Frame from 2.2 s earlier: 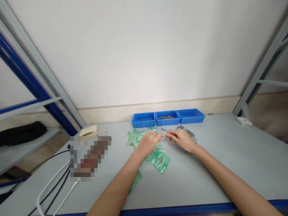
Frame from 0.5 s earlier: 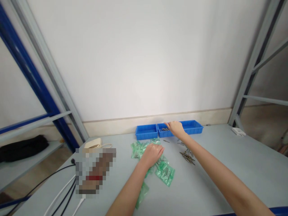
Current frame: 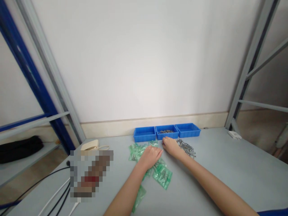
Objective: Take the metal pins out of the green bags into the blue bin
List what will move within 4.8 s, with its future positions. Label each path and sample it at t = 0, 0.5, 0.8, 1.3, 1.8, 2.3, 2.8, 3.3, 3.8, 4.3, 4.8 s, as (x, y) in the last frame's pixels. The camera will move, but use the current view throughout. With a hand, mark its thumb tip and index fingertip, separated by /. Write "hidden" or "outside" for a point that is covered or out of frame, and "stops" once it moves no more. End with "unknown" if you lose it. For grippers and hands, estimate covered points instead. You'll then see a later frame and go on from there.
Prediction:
left hand: (162, 151)/(159, 155) (164, 150)/(162, 144) (162, 149)/(161, 146) (163, 148)/(160, 150) (162, 148)/(160, 150) (158, 147)/(159, 152) (162, 147)/(161, 149) (160, 148)/(160, 153) (162, 148)/(160, 152) (162, 147)/(160, 151) (164, 149)/(162, 149)
right hand: (166, 143)/(164, 143) (166, 142)/(167, 140) (165, 144)/(167, 144) (164, 147)/(166, 149) (165, 148)/(168, 154) (166, 147)/(166, 147) (166, 144)/(171, 153) (165, 146)/(169, 153) (165, 147)/(167, 152) (164, 147)/(165, 150) (166, 145)/(169, 153)

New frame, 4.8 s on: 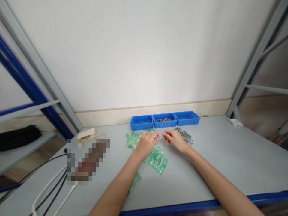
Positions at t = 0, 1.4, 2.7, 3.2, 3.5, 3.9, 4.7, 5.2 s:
metal pin: (162, 136) (167, 109) hidden hidden hidden hidden hidden hidden
left hand: (160, 138)/(158, 138) (155, 134)/(153, 139) (158, 138)/(155, 138) (156, 136)/(155, 137) (158, 137)/(156, 136) stops
right hand: (162, 133)/(165, 141) (165, 109)/(166, 117) (159, 136)/(160, 137) (162, 134)/(161, 133) (162, 134)/(162, 136) (161, 135)/(161, 136) (161, 134)/(163, 140) (161, 135)/(163, 140)

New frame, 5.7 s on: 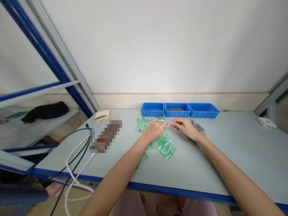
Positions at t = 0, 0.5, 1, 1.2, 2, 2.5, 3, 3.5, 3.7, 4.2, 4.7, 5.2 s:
metal pin: (170, 124) (170, 126) (169, 125) (171, 126) (175, 107) hidden hidden hidden hidden hidden hidden hidden
metal pin: hidden hidden hidden hidden (184, 125) (183, 126) (168, 127) (170, 126) (171, 124) stops
right hand: (171, 124)/(173, 128) (171, 124)/(173, 129) (171, 124)/(173, 129) (172, 123)/(175, 131) (174, 103)/(176, 114) (185, 127)/(187, 127) (169, 127)/(170, 130) (170, 126)/(171, 128) stops

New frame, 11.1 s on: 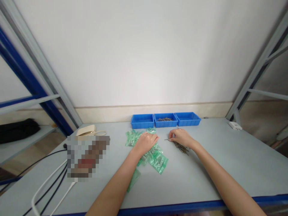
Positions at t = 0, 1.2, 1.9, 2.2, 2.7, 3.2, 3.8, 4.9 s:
metal pin: (168, 140) (163, 136) (163, 135) (163, 136) stops
right hand: (170, 139)/(170, 139) (164, 135)/(166, 141) (164, 134)/(167, 141) stops

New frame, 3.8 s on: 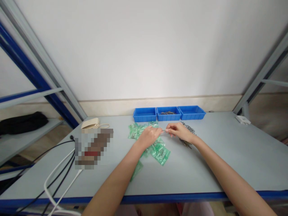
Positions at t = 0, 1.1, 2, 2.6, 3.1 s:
metal pin: (165, 130) (165, 131) (166, 112) hidden hidden
metal pin: hidden hidden (172, 133) (170, 132) (164, 129)
right hand: (165, 130)/(168, 134) (166, 129)/(170, 136) (165, 113)/(166, 114) (170, 133)/(170, 134) (165, 127)/(166, 128)

